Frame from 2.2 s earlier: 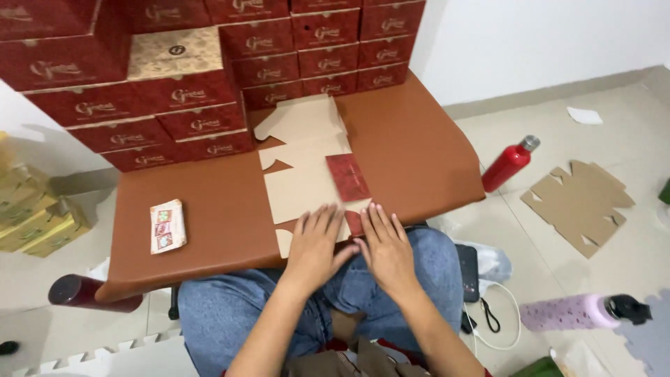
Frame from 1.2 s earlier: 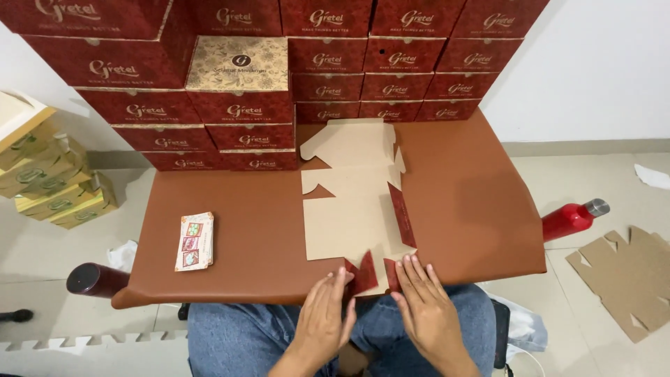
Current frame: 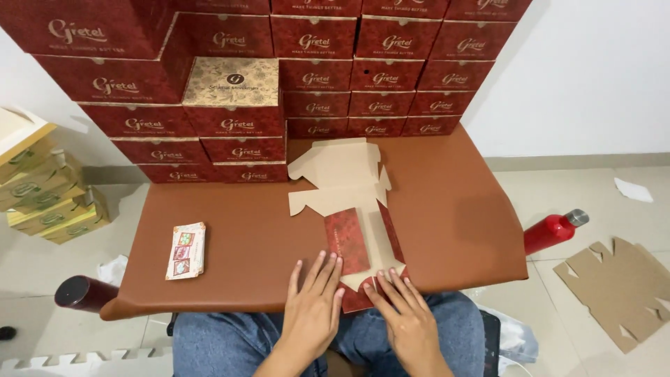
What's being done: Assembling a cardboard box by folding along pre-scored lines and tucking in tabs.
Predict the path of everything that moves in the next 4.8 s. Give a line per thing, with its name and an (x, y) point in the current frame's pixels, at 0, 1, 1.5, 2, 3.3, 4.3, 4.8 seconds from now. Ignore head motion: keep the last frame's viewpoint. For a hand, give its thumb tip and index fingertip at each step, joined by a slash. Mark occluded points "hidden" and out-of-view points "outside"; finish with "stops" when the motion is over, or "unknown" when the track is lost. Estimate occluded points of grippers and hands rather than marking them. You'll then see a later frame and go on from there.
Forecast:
red and tan cardboard box blank: (351, 218) (350, 223) (351, 220) (355, 225) (362, 228) (361, 227) (349, 224)
left hand: (342, 291)/(337, 258) (341, 253)/(328, 230) (342, 254)/(323, 228) (344, 252)/(321, 226) (347, 235)/(329, 209) (315, 255)/(292, 231) (354, 246)/(352, 218)
right hand: (380, 309)/(366, 284) (388, 306)/(384, 281) (368, 303)/(358, 274) (383, 313)/(367, 279) (416, 314)/(386, 294) (479, 247)/(452, 224) (453, 259)/(452, 241)

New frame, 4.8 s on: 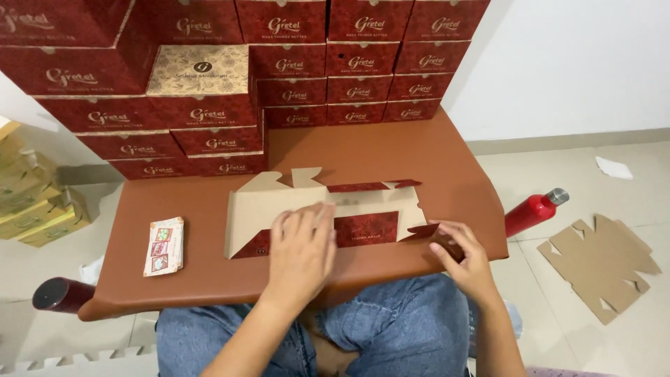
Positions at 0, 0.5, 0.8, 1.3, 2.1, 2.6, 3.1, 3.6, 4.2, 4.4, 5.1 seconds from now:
red and tan cardboard box blank: (330, 213) (325, 216) (319, 224) (314, 222) (381, 217) (338, 214) stops
left hand: (333, 234)/(332, 206) (370, 227)/(374, 219) (370, 229)/(375, 220) (379, 239)/(381, 238) (352, 271)/(369, 260) (315, 287)/(310, 277) (295, 277)/(293, 272) (291, 268)/(288, 269) (291, 265)/(288, 266) (298, 267)/(299, 264) (300, 264)/(304, 253)
right hand: (434, 244)/(432, 226) (412, 235)/(408, 231) (405, 232)/(401, 229) (396, 241)/(394, 245) (465, 273)/(457, 261) (345, 285)/(335, 276) (337, 258)/(331, 255) (331, 254)/(332, 250) (337, 254)/(337, 254) (337, 254)/(336, 255) (389, 240)/(376, 226)

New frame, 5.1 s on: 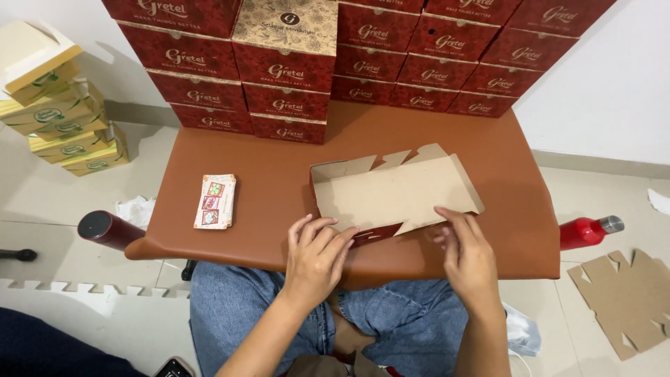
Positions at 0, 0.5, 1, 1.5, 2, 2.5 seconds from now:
red and tan cardboard box blank: (393, 194) (387, 194) (383, 193) (376, 193) (380, 216) (374, 208)
left hand: (351, 239)/(357, 228) (348, 242)/(354, 226) (349, 243)/(356, 228) (366, 260)/(369, 241) (345, 263)/(360, 245) (330, 213)/(336, 210)
right hand: (446, 230)/(434, 214) (413, 237)/(407, 229) (398, 239)/(389, 228) (393, 246)/(379, 235) (442, 240)/(430, 218) (386, 272)/(387, 271)

